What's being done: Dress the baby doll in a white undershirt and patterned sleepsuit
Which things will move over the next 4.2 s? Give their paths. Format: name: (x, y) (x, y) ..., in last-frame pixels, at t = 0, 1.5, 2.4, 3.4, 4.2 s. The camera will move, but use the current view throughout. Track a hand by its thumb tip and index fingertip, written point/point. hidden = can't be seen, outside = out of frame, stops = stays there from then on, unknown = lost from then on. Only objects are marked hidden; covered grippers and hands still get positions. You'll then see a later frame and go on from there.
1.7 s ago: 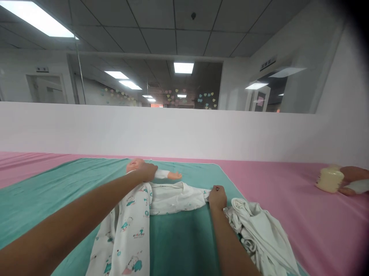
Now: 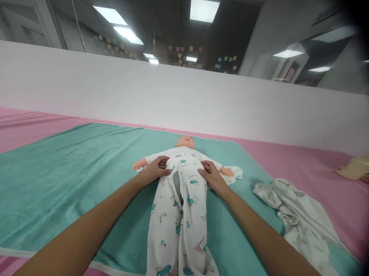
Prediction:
patterned sleepsuit pants: (180, 215) (180, 216) (180, 222) (189, 219) (186, 221)
left hand: (172, 171)/(170, 159) (168, 183)/(167, 170) (166, 187)/(153, 185) (176, 186)/(173, 167) (170, 180)/(169, 180)
right hand: (200, 170)/(201, 163) (204, 173)/(211, 177) (205, 198)/(213, 200) (202, 184)/(197, 170) (199, 188)/(199, 187)

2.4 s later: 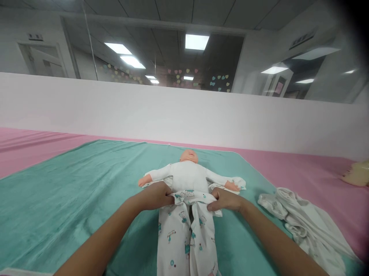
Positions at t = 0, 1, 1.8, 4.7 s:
patterned sleepsuit pants: (188, 234) (196, 228) (193, 231) (194, 235)
left hand: (172, 200)/(160, 198) (182, 199)/(178, 180) (175, 193)/(175, 193) (180, 210)/(178, 208)
right hand: (210, 210)/(218, 212) (206, 196)/(201, 182) (204, 200)/(204, 199) (208, 219)/(205, 214)

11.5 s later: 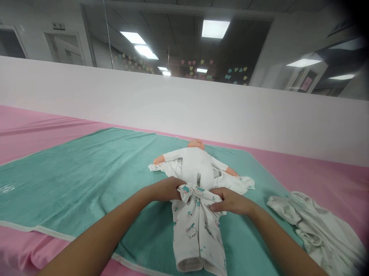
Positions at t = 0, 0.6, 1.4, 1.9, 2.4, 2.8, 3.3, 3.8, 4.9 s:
patterned sleepsuit pants: (198, 228) (198, 227) (198, 227) (198, 228) (198, 228) (198, 227) (198, 228) (198, 227) (195, 241)
left hand: (186, 199)/(182, 198) (185, 199)/(182, 198) (186, 198)/(182, 198) (185, 198)/(181, 198) (186, 198)/(181, 198) (185, 198)/(181, 198) (186, 198)/(181, 198) (184, 190)/(180, 191) (176, 253)/(185, 193)
right hand: (211, 208)/(208, 206) (211, 209)/(207, 206) (211, 208)/(208, 206) (211, 208)/(207, 205) (211, 208)/(207, 206) (211, 208)/(207, 206) (211, 208)/(207, 205) (210, 207)/(207, 206) outside/(208, 218)

